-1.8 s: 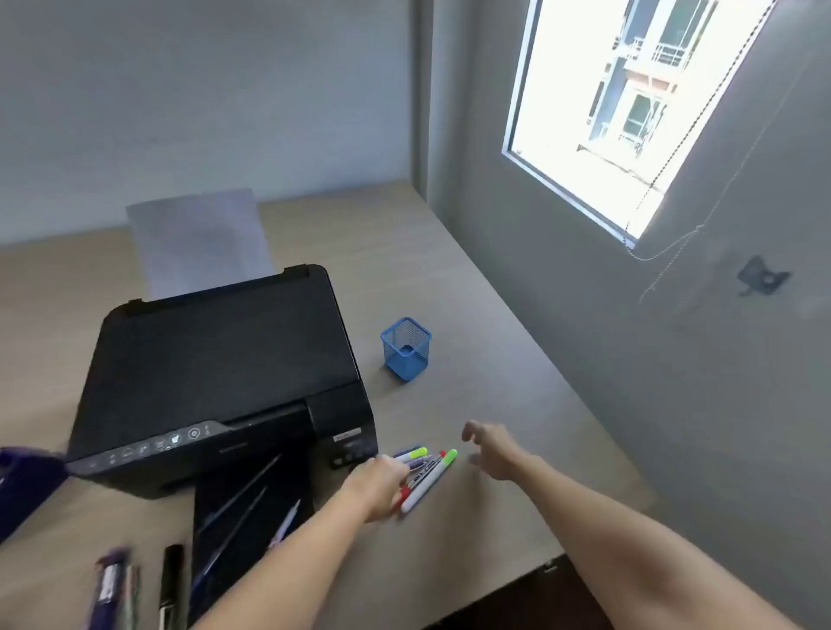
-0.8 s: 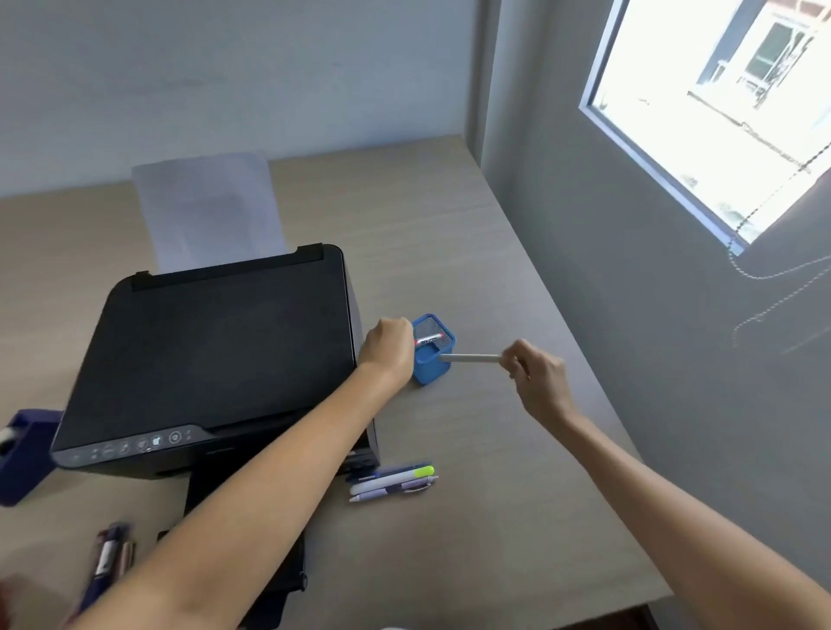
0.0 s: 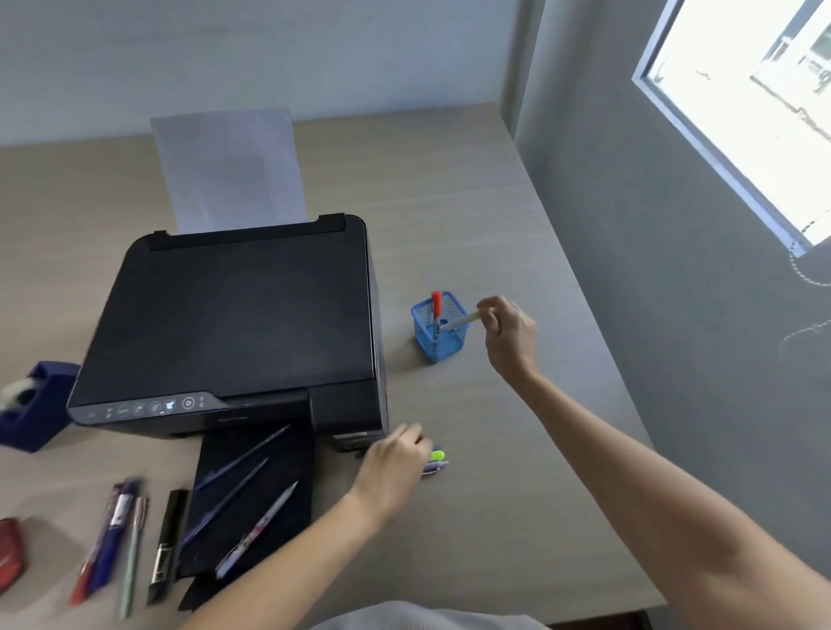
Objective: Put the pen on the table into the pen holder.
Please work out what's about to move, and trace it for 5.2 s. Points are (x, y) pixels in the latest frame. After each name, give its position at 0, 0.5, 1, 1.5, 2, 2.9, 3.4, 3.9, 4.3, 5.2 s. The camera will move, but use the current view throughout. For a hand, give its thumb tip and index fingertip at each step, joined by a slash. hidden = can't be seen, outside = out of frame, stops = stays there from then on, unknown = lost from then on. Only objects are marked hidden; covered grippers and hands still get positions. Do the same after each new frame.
white highlighter with yellow cap: (434, 456) (401, 463) (457, 407) (459, 320) (449, 326) (446, 305) stops
lavender and white pen: (434, 468) (402, 480) (411, 369) hidden hidden (432, 328) (432, 328) (432, 328) hidden hidden
slim blue pen: (400, 454) (400, 454) (400, 454) (400, 454) (400, 454) (404, 456) (471, 305) (458, 324) stops
pink and white patterned pen: (257, 529) (257, 529) hidden hidden hidden (245, 524) (342, 394) (430, 277) hidden hidden
translucent blue pen: (226, 500) (226, 500) (226, 500) (226, 500) (226, 500) (226, 500) hidden hidden hidden (242, 487)
left hand: (417, 464)/(417, 463) (371, 484)/(371, 466) (380, 377)/(377, 379) (412, 326)/(419, 323) (407, 335)/(416, 333) (256, 526)/(248, 526) (366, 309)/(387, 296) (429, 255)/(428, 257) (437, 312)/(441, 285) (192, 509)/(199, 473)
right hand: (487, 310)/(480, 309) (433, 456)/(432, 455) (497, 417)/(504, 421) (483, 314)/(486, 321) (469, 328)/(463, 309) (441, 453)/(445, 462) (503, 302)/(494, 301) (492, 321)/(467, 316) (493, 315)/(477, 294) (263, 484)/(240, 465)

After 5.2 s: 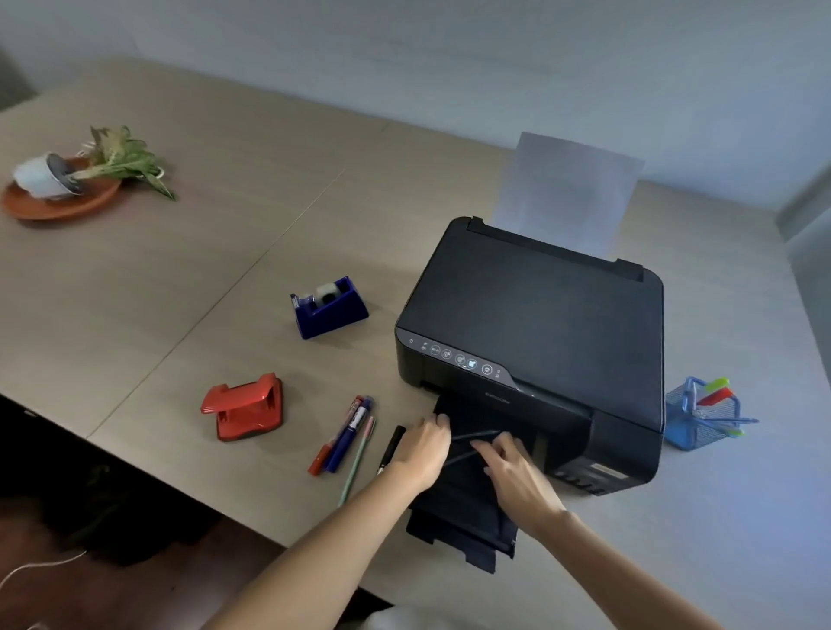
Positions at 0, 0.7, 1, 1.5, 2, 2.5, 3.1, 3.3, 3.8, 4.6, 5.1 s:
blue ballpoint pen: (467, 436) (340, 420) (322, 361) (678, 345) hidden hidden hidden hidden hidden hidden hidden
translucent blue pen: (465, 456) (436, 402) (561, 391) (766, 411) (760, 409) (754, 411) (747, 412) (747, 412) (747, 412) (747, 412) hidden
red pen: (332, 439) (332, 439) (331, 368) (680, 354) (742, 392) hidden hidden hidden hidden hidden hidden
blue marker: (347, 435) (347, 435) (347, 435) (347, 435) (347, 435) (347, 435) (347, 435) (347, 435) (349, 412) (385, 361) (728, 344)
slim mint green pen: (356, 461) (356, 461) (356, 461) (356, 461) (356, 461) (356, 461) (356, 461) (356, 461) (356, 461) (390, 378) (744, 336)
black marker: (391, 449) (391, 449) (391, 449) (391, 449) (391, 449) (391, 449) (391, 449) (391, 449) (382, 476) (513, 426) (828, 421)
left hand: (422, 451)/(433, 424) (317, 451)/(314, 444) (320, 399)/(318, 397) (634, 351)/(654, 336) (721, 381)/(723, 379) (715, 419)/(716, 398) (604, 313)/(608, 312) (398, 383)/(398, 392) (334, 426)/(333, 417) (398, 382)/(402, 381) (754, 347)/(765, 344)
right hand: (491, 465)/(475, 437) (461, 437)/(449, 433) (530, 405)/(529, 399) (793, 455)/(786, 456) (802, 403)/(794, 412) (775, 427)/(752, 402) (720, 323)/(707, 299) (526, 367)/(512, 357) (401, 438)/(401, 419) (531, 397)/(537, 364) outside

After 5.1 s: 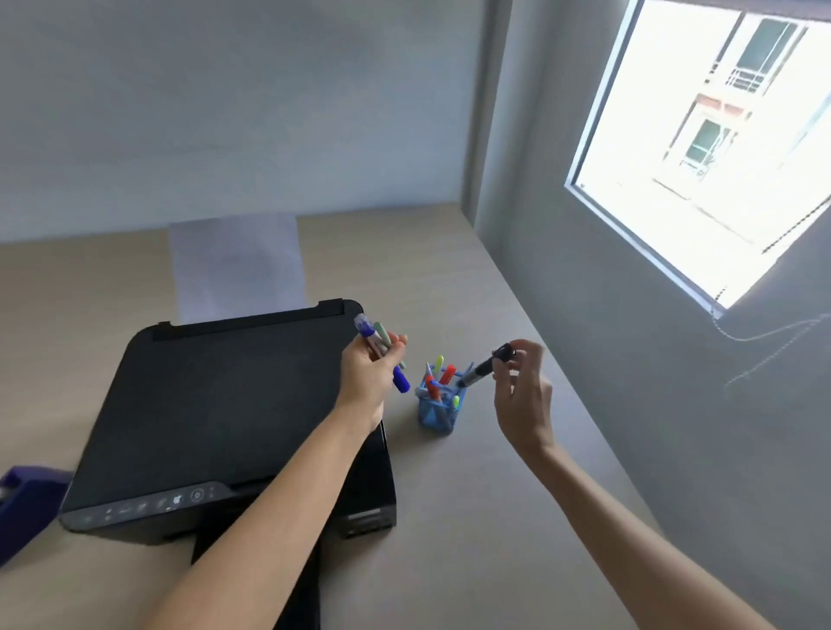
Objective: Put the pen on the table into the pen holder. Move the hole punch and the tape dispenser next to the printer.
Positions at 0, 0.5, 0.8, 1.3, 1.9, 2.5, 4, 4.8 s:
blue marker: (382, 353) (429, 335) (441, 359) (435, 355) (428, 350) hidden hidden hidden
slim mint green pen: (387, 342) (435, 333) (447, 355) hidden hidden hidden hidden hidden
black marker: (486, 368) (462, 383) (461, 387) (434, 354) stops
blue mesh pen holder: (439, 404) (439, 404) (439, 404) (439, 404) (425, 368) stops
red hole punch: outside outside outside outside outside outside outside (430, 475)
blue tape dispenser: (29, 509) (29, 509) (29, 509) (29, 509) (29, 509) (29, 509) (15, 503) (462, 287)
left hand: (403, 344)/(399, 343) (445, 338)/(443, 333) (457, 371)/(456, 364) (457, 352)/(447, 345) (402, 335)/(424, 346) (377, 269)/(382, 281) outside (445, 476)/(434, 444)
right hand: (501, 361)/(510, 351) (469, 383)/(470, 376) (469, 391)/(467, 383) (473, 387)/(478, 370) (450, 362)/(435, 346) (433, 307)/(422, 276) outside (471, 303)/(497, 289)

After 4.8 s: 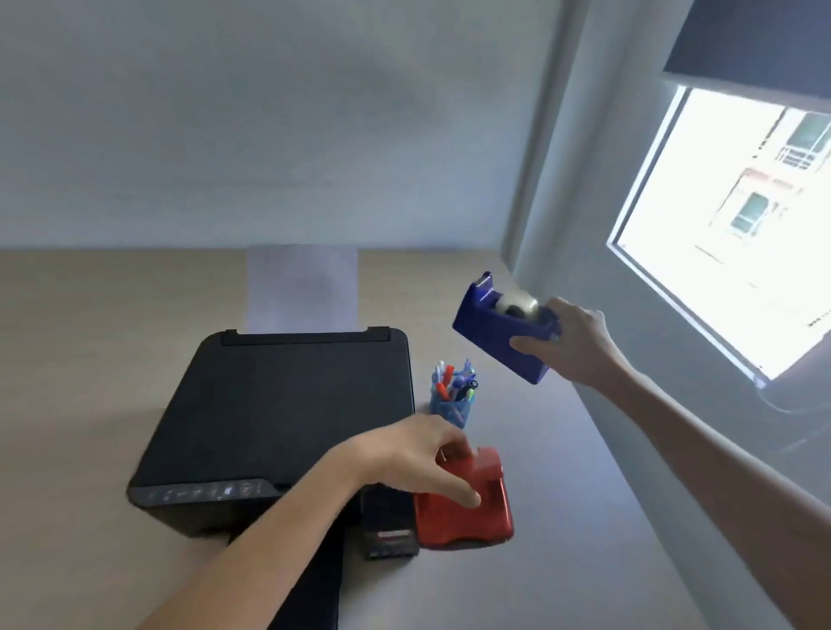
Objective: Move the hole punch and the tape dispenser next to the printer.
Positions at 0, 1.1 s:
red hole punch: (464, 501) (475, 449)
blue tape dispenser: (506, 327) (499, 415)
left hand: (485, 499)/(473, 470) (476, 472)/(460, 442)
right hand: (516, 342)/(542, 332) (494, 425)/(519, 426)

